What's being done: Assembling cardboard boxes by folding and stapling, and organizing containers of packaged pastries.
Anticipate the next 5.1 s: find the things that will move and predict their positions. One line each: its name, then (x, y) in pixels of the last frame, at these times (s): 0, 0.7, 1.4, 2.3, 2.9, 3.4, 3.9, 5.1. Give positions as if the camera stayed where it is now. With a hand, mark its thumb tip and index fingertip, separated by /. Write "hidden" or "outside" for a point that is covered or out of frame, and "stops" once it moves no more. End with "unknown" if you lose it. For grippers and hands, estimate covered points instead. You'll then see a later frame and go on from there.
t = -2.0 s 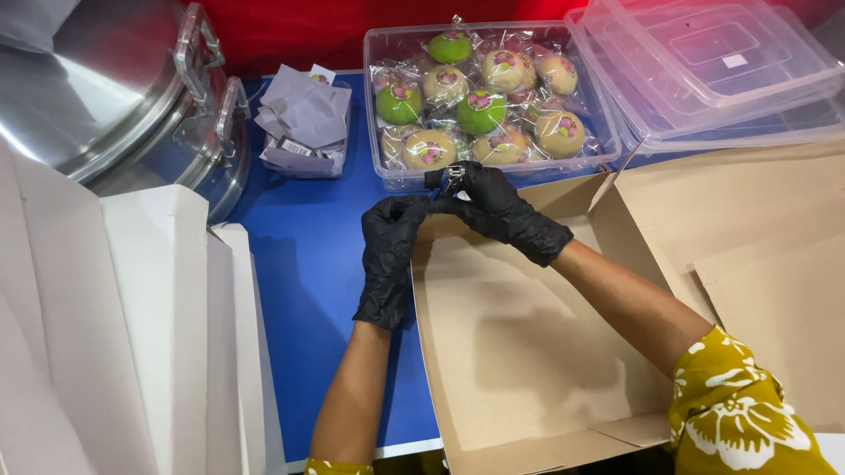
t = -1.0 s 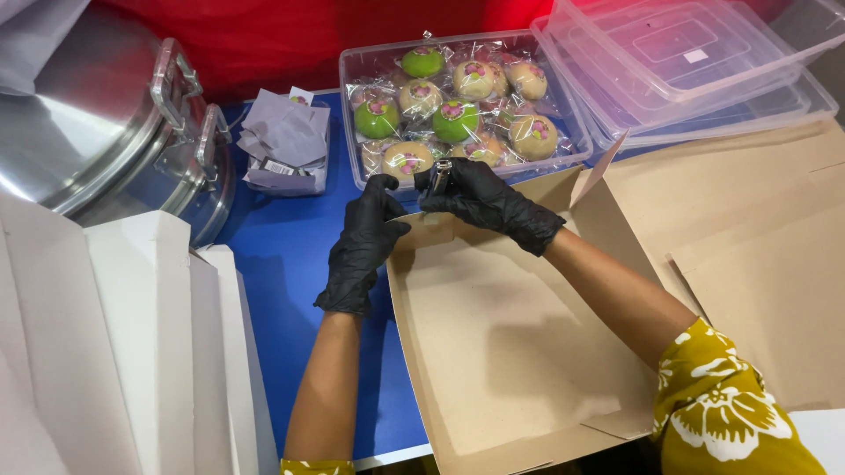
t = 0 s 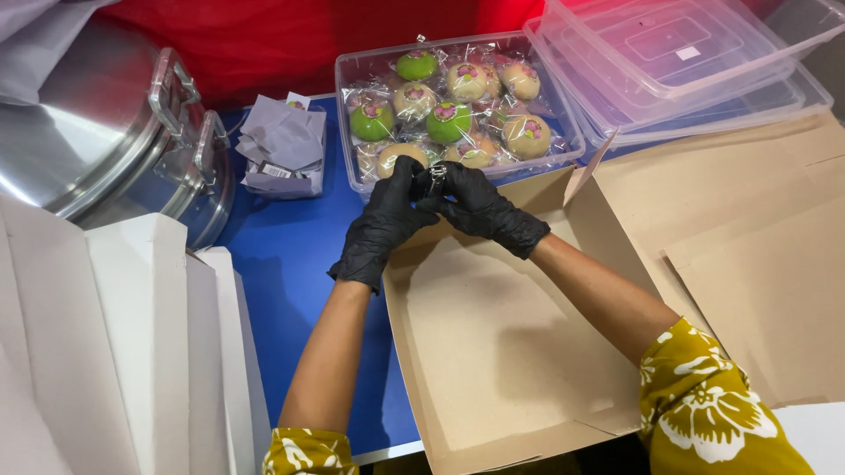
brown cardboard box: (515, 323) (517, 325) (516, 326) (477, 335) (470, 340) (486, 352) (463, 348) (458, 360)
small metal stapler: (434, 179) (436, 180) (436, 175) (555, 164) (596, 168) (571, 184) (583, 177) (516, 218)
left hand: (436, 220)/(424, 182) (434, 206)/(422, 184) (410, 217)/(412, 184) (475, 207)/(480, 180) (447, 198)/(450, 178) (498, 224)/(512, 202) (465, 212)/(469, 193) (468, 226)/(470, 211)
right hand: (420, 203)/(429, 197) (417, 202)/(426, 194) (411, 196)/(413, 174) (533, 171)/(566, 194) (586, 196)/(588, 187) (562, 201)/(568, 192) (557, 198)/(574, 201) (505, 237)/(508, 208)

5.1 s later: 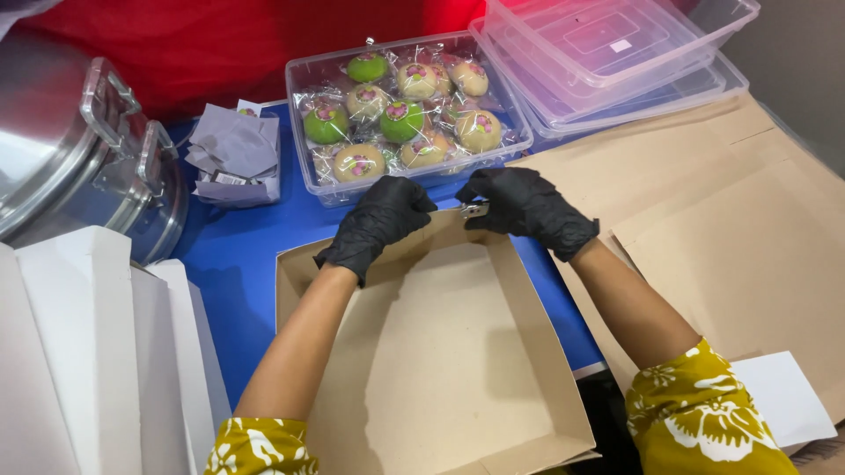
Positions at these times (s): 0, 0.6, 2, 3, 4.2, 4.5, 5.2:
small metal stapler: (474, 207) (433, 258) (514, 170) (467, 180) (474, 179) stops
left hand: (430, 219)/(431, 204) (431, 208)/(428, 199) (431, 206)/(430, 194) (433, 219)/(432, 205) (472, 198)/(461, 183) (474, 199)/(460, 185) (458, 210)/(456, 186)
right hand: (465, 226)/(466, 198) (458, 248)/(453, 230) (521, 142)/(507, 142) (454, 200)/(449, 182) (463, 196)/(465, 184) (469, 197)/(470, 186) (462, 196)/(464, 176)

